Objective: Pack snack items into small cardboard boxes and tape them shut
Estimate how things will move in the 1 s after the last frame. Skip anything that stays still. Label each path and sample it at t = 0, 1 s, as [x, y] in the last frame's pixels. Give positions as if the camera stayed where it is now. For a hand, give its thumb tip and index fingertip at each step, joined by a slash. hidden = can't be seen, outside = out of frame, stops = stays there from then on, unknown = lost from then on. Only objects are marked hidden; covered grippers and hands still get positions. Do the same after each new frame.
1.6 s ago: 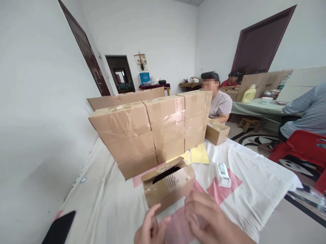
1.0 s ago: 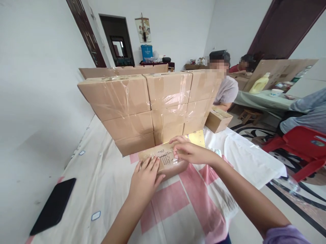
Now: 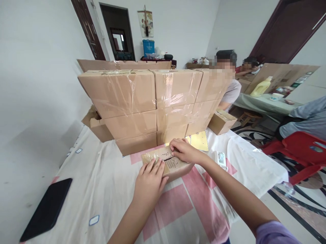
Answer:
right hand: [173, 153]/[174, 152] [177, 158]/[176, 141]

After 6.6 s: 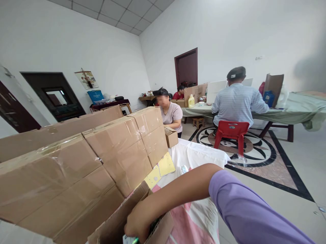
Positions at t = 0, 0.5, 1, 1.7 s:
silver and dark snack packet: [131, 240] [137, 239] [142, 238] [129, 232]

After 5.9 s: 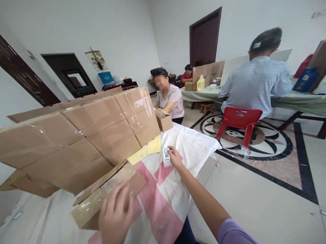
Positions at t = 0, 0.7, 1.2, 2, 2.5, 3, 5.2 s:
left hand: [130, 196]/[128, 188] [169, 162]/[167, 159] [167, 154]/[165, 158] [170, 163]/[165, 165] [170, 163]/[166, 167] [169, 164]/[169, 167] unknown

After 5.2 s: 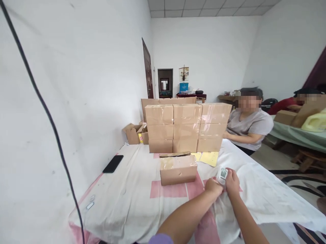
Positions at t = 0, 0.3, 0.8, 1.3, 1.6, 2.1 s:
long cardboard box with old tape on its flaps: [178, 169] [178, 169] [178, 169] [178, 169] [178, 169] [174, 163]
strip of clear tape: hidden [213, 176] [188, 164] [187, 160] [179, 153] [175, 156]
right hand: [229, 169]/[225, 168] [224, 166]/[223, 163] [187, 164]/[185, 163] [189, 160]/[185, 160] [186, 154]/[183, 155] [182, 154]/[177, 155]

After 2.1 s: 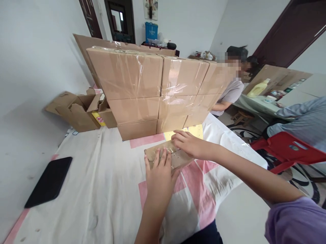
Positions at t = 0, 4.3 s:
yellow snack carton: [98, 118] [99, 104]
left hand: [177, 167]/[171, 153] [68, 112]/[71, 115]
right hand: [183, 147]/[176, 149] [88, 125]/[95, 111]

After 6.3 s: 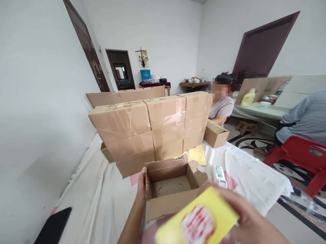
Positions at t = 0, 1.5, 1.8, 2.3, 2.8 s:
yellow snack carton: [198, 220] [170, 178] stops
right hand: [211, 226]/[202, 195] [206, 167]/[201, 159] [203, 169]/[198, 159] [200, 171]/[186, 168] [194, 169]/[184, 167]

